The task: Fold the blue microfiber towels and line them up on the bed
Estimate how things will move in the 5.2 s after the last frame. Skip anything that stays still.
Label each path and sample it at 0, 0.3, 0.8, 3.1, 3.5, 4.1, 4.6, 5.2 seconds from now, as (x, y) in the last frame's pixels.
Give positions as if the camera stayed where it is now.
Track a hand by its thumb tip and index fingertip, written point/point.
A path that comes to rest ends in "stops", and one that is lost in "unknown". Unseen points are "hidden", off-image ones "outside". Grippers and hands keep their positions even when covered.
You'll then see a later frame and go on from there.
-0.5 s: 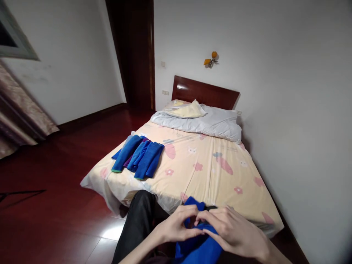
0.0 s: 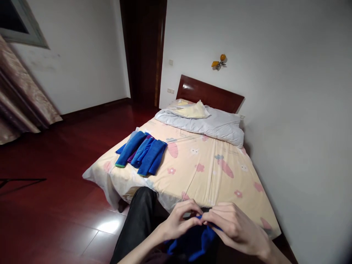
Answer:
blue microfiber towel: (194, 241) (200, 234) (202, 213) (210, 165) (208, 159) (200, 173) stops
left hand: (200, 222)/(201, 217) (192, 216)/(196, 215) (153, 188)/(158, 186) (178, 139)/(175, 139) (174, 151)/(173, 151) (164, 176)/(167, 178) (175, 174)/(176, 172) (188, 180)/(190, 173)
right hand: (212, 223)/(201, 224) (210, 218)/(200, 221) (238, 203)/(241, 204) (263, 175)/(261, 174) (247, 184)/(245, 183) (236, 202)/(232, 198) (228, 194)/(225, 192) (189, 178)/(190, 171)

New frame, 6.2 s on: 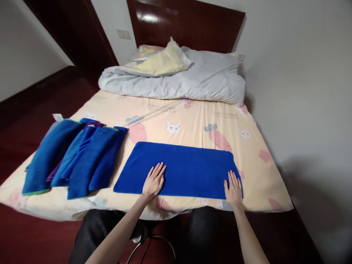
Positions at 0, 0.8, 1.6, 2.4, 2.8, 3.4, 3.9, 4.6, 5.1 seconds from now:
left hand: (163, 176)/(167, 165) (182, 172)/(184, 161) (145, 151)/(142, 143) (146, 150)/(143, 142) (146, 150)/(142, 142) (121, 208)/(122, 191) (104, 238)/(109, 222) (115, 229)/(122, 218) (181, 168)/(184, 163)
right hand: (226, 181)/(229, 171) (226, 181)/(229, 171) (225, 180)/(228, 170) (210, 158)/(212, 150) (226, 155)/(230, 150) (243, 199)/(242, 189) (186, 233)/(187, 218) (183, 200)/(182, 199) unknown

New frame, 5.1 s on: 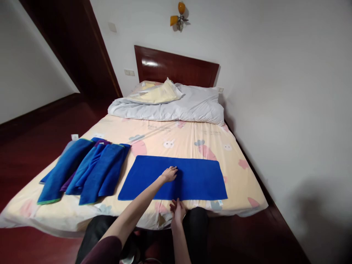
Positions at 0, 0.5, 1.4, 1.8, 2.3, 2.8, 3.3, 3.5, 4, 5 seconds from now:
blue microfiber towel: (176, 178) (177, 178) (178, 180) (177, 184) (184, 181) (178, 191) outside outside (138, 170) (155, 180)
left hand: (176, 176)/(178, 171) (182, 161)/(184, 160) (183, 154)/(183, 156) (180, 150)/(181, 151) (167, 136)/(164, 138) (136, 133)/(139, 129) (30, 236)/(51, 211) (37, 225)/(54, 209) (108, 134)/(109, 131) (129, 200)/(128, 197)

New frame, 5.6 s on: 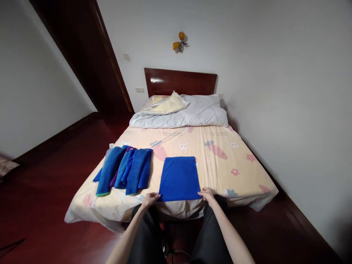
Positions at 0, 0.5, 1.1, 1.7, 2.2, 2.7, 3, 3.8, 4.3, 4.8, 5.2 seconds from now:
blue microfiber towel: (179, 178) (179, 178) (179, 179) (179, 178) (179, 178) (179, 171) (179, 171) (179, 171) (179, 171) (180, 177) (180, 177)
right hand: (197, 193)/(202, 190) (193, 171)/(196, 170) (193, 161)/(193, 160) (194, 157)/(193, 157) (191, 157)/(194, 158) (182, 161)/(183, 155) (181, 164)/(181, 157) (204, 194)/(203, 188) (196, 190)/(198, 184) (200, 198)/(199, 190) (201, 193)/(197, 190)

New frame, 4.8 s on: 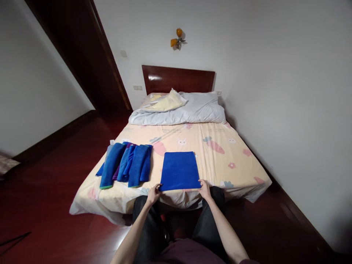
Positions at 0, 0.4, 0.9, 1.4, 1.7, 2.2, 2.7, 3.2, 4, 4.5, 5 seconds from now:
left hand: (159, 193)/(162, 186) (160, 186)/(162, 184) (161, 181)/(161, 180) (160, 182)/(160, 183) (160, 182)/(160, 184) (161, 183)/(160, 183) (160, 182)/(159, 184) (161, 182)/(160, 182) (165, 190)/(167, 182) (161, 188)/(164, 184) (161, 182)/(161, 181)
right hand: (199, 189)/(198, 182) (199, 184)/(196, 182) (196, 178)/(197, 179) (197, 179)/(198, 183) (197, 179)/(198, 183) (198, 180)/(198, 182) (197, 180)/(198, 182) (198, 180)/(198, 179) (196, 185)/(192, 179) (199, 185)/(194, 181) (197, 179)/(197, 181)

